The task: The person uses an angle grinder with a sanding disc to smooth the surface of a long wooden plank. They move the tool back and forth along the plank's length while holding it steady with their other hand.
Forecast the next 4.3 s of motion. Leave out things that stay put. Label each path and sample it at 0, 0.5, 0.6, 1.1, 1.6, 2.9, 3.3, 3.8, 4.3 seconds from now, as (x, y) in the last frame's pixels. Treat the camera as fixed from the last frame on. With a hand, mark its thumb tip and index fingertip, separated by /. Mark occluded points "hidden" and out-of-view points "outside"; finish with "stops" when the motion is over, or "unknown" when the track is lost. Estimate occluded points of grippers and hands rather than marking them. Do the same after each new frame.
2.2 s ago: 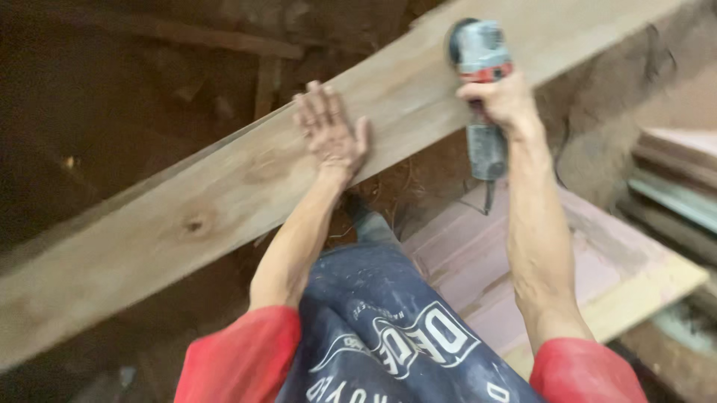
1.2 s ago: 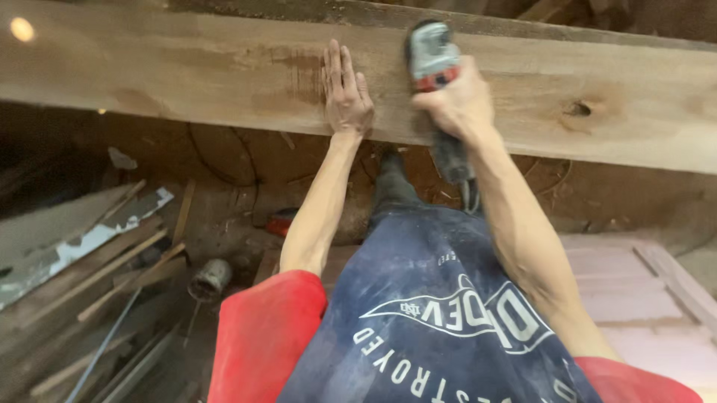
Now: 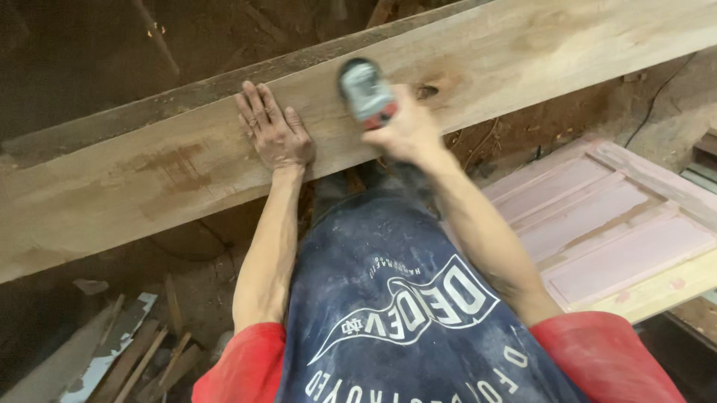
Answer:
grey and red angle grinder: (378, 114) (411, 116) (364, 129) (458, 130) (378, 140) (428, 96) (395, 103) (436, 88) (418, 113)
long wooden plank: (168, 177) (168, 177) (168, 177) (168, 177) (168, 177) (168, 177) (168, 177) (331, 132) (342, 123)
left hand: (289, 110)/(259, 85) (296, 104)/(264, 80) (292, 100)/(271, 75) (303, 107)/(276, 76) (308, 104)/(279, 71) (326, 107)/(305, 77) (280, 101)/(263, 81) (293, 91)/(278, 96) (307, 77)/(291, 72)
right hand: (369, 141)/(390, 97) (390, 130)/(414, 92) (355, 151)/(374, 108) (435, 138)/(461, 110) (369, 161)/(388, 120) (405, 102)/(413, 87) (375, 125)/(400, 82) (423, 111)/(446, 78) (411, 142)/(432, 110)

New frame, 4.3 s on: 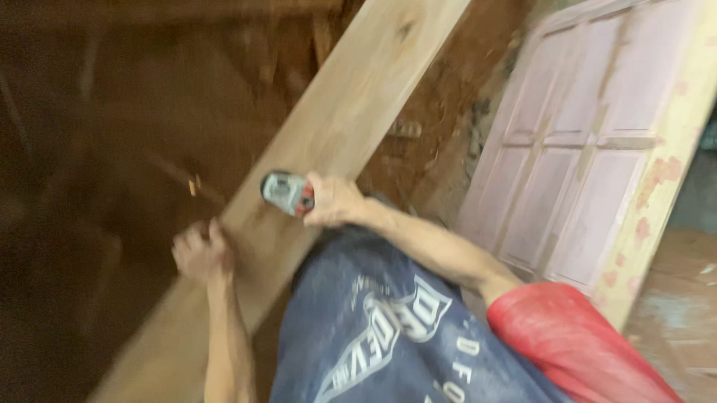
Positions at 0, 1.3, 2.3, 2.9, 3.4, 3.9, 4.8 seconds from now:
grey and red angle grinder: (300, 198) (360, 162) (356, 141) (279, 271) (328, 213) (313, 220) (241, 236)
long wooden plank: (258, 241) (225, 252) stops
left hand: (216, 225)/(203, 230) (212, 246)/(163, 264) (222, 228)/(168, 239) (174, 289)/(141, 290) (176, 288)/(137, 290) (184, 286)/(149, 286) (177, 290)/(135, 296)
right hand: (308, 222)/(311, 188) (349, 177)/(348, 156) (346, 152)/(348, 134) (284, 294)/(276, 248) (316, 231)/(319, 202) (299, 239)/(302, 210) (237, 255)/(235, 228)

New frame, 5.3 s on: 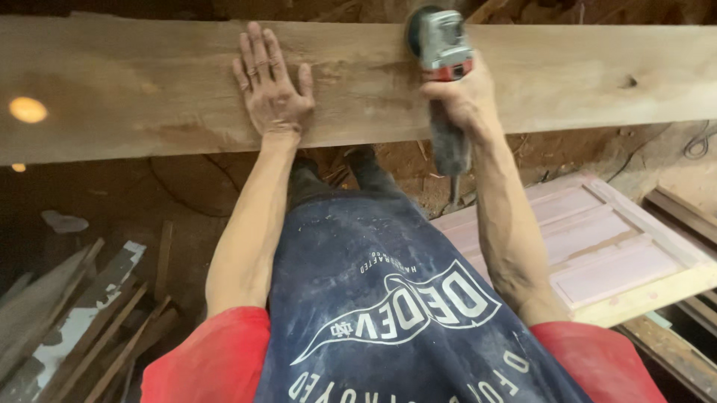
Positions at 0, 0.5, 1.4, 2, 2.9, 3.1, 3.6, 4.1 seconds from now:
grey and red angle grinder: (446, 81) (431, 81) (426, 101) (427, 107) (432, 123) (470, 130) (450, 137) (460, 127)
left hand: (303, 65)/(263, 31) (301, 67)/(269, 33) (299, 59)/(269, 27) (298, 57)/(268, 25) (298, 54)/(266, 21) (299, 53)/(265, 23) (338, 69)/(309, 32) (338, 71)/(310, 32)
right hand: (426, 90)/(449, 59) (413, 90)/(433, 63) (408, 114)/(434, 85) (407, 115)/(430, 89) (415, 136)/(440, 106) (442, 137)/(463, 110) (433, 149)/(454, 123) (441, 135)/(463, 112)

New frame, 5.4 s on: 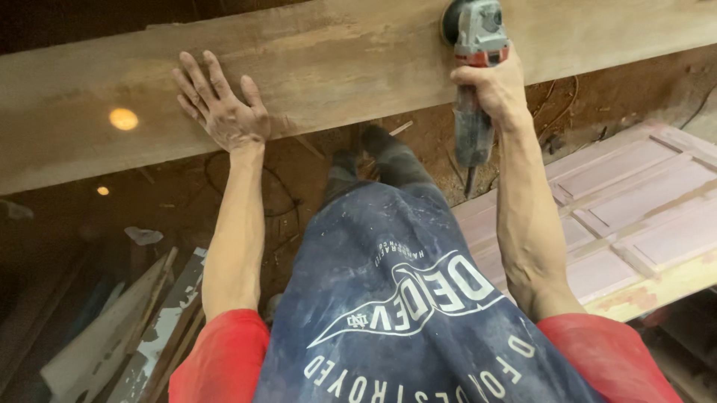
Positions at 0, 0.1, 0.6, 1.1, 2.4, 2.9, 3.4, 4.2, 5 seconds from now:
grey and red angle grinder: (478, 69) (462, 65) (495, 57) (402, 80) (413, 81) (548, 76) (465, 70) (460, 96) (556, 98)
left hand: (243, 78)/(205, 51) (247, 77)/(207, 50) (247, 91)/(209, 68) (268, 80)/(229, 53) (352, 74)/(326, 45) (345, 83)/(319, 51) (361, 78)/(340, 46) (360, 77)/(345, 47) (374, 90)/(350, 51)
right hand: (454, 75)/(479, 46) (438, 74)/(467, 41) (471, 64)/(494, 37) (381, 91)/(405, 58) (399, 99)/(422, 62) (530, 85)/(554, 54) (444, 77)/(470, 46) (443, 110)/(471, 78) (538, 100)/(564, 77)

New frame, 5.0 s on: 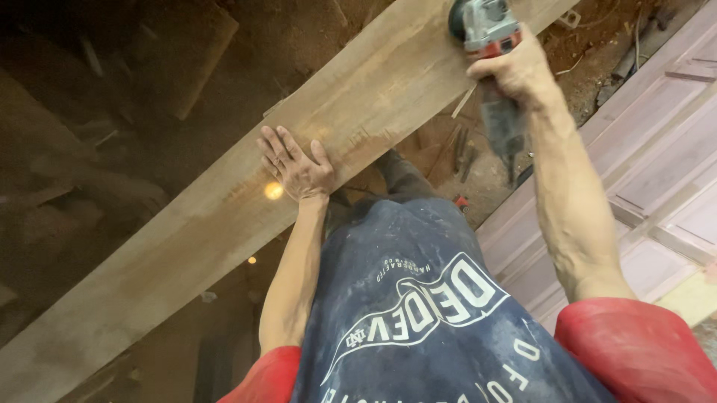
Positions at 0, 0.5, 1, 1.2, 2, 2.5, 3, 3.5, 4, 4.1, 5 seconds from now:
grey and red angle grinder: (495, 58) (347, 146) (394, 149) (417, 141) (397, 151) (478, 84) (381, 135) (525, 87) (381, 134) (407, 122) (444, 57)
left hand: (317, 143)/(278, 127) (295, 139)/(275, 122) (305, 138)/(279, 123) (303, 139)/(277, 125) (310, 133)/(279, 122) (308, 140)/(266, 131) (318, 126)/(276, 111) (324, 132)/(282, 109) (314, 142)/(286, 121) (314, 142)/(285, 121) (320, 126)/(288, 105)
right hand: (471, 74)/(498, 29) (354, 170)/(362, 125) (389, 172)/(400, 126) (401, 164)/(412, 121) (387, 175)/(393, 132) (460, 95)/(465, 66) (382, 161)/(392, 109) (498, 54)/(508, 49) (376, 162)/(384, 109) (395, 146)/(408, 93) (426, 73)/(437, 34)

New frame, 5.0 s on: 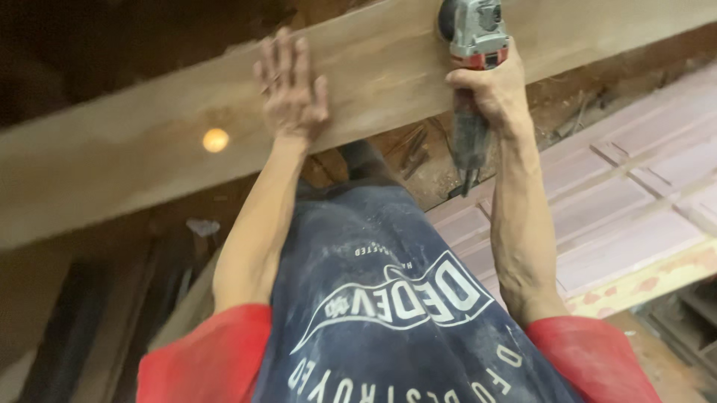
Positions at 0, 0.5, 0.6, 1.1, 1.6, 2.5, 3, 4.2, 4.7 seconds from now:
grey and red angle grinder: (476, 69) (348, 93) (324, 96) (324, 73) (364, 65) (406, 74) (372, 84) (403, 121) (506, 102)
left hand: (320, 79)/(298, 38) (225, 99)/(187, 73) (194, 109)/(158, 85) (244, 83)/(192, 58) (253, 83)/(200, 52) (261, 79)/(213, 48) (253, 72)/(219, 42) (321, 63)/(279, 23) (354, 67)/(323, 22)
right hand: (454, 76)/(479, 44) (323, 109)/(347, 72) (304, 113)/(330, 76) (301, 88)/(327, 51) (344, 77)/(366, 46) (382, 85)/(408, 53) (346, 93)/(376, 59) (391, 140)/(417, 102) (492, 104)/(510, 85)

